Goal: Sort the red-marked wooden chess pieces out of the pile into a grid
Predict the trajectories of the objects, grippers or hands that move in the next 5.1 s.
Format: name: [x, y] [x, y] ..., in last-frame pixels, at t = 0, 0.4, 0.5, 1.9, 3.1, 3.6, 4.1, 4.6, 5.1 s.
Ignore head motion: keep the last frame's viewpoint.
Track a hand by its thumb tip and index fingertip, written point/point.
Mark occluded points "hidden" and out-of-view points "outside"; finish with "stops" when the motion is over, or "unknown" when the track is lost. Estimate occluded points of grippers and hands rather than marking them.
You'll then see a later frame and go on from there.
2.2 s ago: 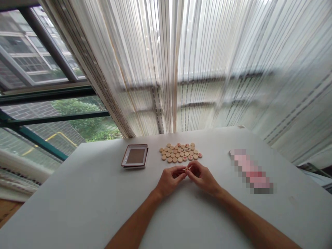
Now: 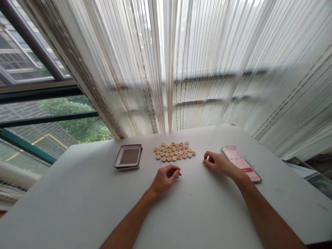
dark-marked round wooden chess piece: [182, 148] [182, 148] [182, 148] hidden hidden [191, 145] [181, 167] [177, 170] [177, 169]
left hand: [180, 171]/[181, 171] [180, 171]/[181, 171] [180, 171]/[181, 171] [185, 147]/[183, 146] [194, 151]/[198, 148] [190, 147]/[193, 146] [182, 171]/[180, 166] [177, 169]/[177, 167] [178, 169]/[178, 167]
right hand: [204, 162]/[205, 162] [204, 164]/[204, 162] [204, 165]/[204, 163] [207, 158]/[205, 158] [206, 165]/[204, 163] [206, 165]/[203, 161] [184, 167]/[182, 167] [180, 172]/[179, 166] [179, 173]/[179, 168]

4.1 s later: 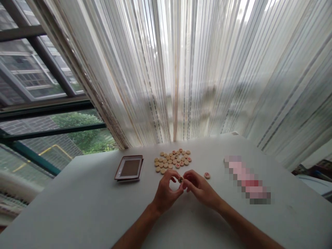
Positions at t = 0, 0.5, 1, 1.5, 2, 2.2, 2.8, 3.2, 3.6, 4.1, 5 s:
right hand: [184, 181]/[183, 180] [180, 186]/[179, 179] [180, 187]/[180, 181] [181, 186]/[180, 180] [182, 186]/[181, 181] [182, 184]/[182, 181] [182, 184]/[184, 184] [183, 183]/[183, 182] [182, 184]/[182, 182] stops

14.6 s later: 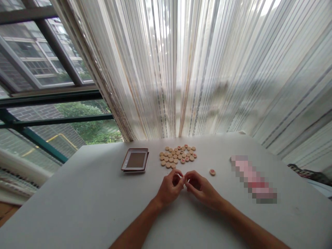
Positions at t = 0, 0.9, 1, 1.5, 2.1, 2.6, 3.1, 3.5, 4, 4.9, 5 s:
dark-marked round wooden chess piece: [185, 179] [185, 177] [185, 177] [187, 179] [204, 169] [204, 171] [204, 170] [204, 165] [205, 164] [207, 171] [207, 173]
left hand: [186, 179]/[183, 177] [187, 181]/[184, 176] [187, 181]/[184, 175] [187, 178]/[187, 176] [206, 169]/[206, 168] [206, 172]/[206, 170] [206, 171]/[207, 170] [206, 164]/[205, 162] [206, 164]/[203, 163] [208, 172]/[207, 170] [209, 175]/[208, 172]
right hand: [186, 183]/[185, 180] [188, 181]/[186, 177] [187, 181]/[186, 177] [211, 163]/[207, 162] [212, 169]/[211, 169] [213, 170]/[212, 171] [211, 168]/[211, 169] [206, 167]/[205, 164] [209, 164]/[206, 164] [213, 169]/[213, 170] [213, 170]/[213, 171]

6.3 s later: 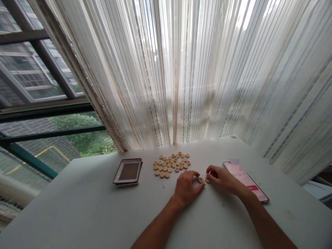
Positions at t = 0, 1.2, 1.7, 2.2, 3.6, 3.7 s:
round wooden chess piece: hidden [172, 152] [176, 156] [175, 155] [180, 187] [179, 187]
left hand: [203, 185]/[200, 176] [174, 153]/[173, 151] [177, 158]/[174, 157] [176, 155]/[175, 154] [182, 191]/[182, 187] [181, 188]/[181, 187]
right hand: [207, 174]/[207, 175] [201, 178]/[199, 173] [203, 172]/[201, 171] [200, 171]/[197, 170] [182, 188]/[181, 188] [183, 186]/[181, 188]

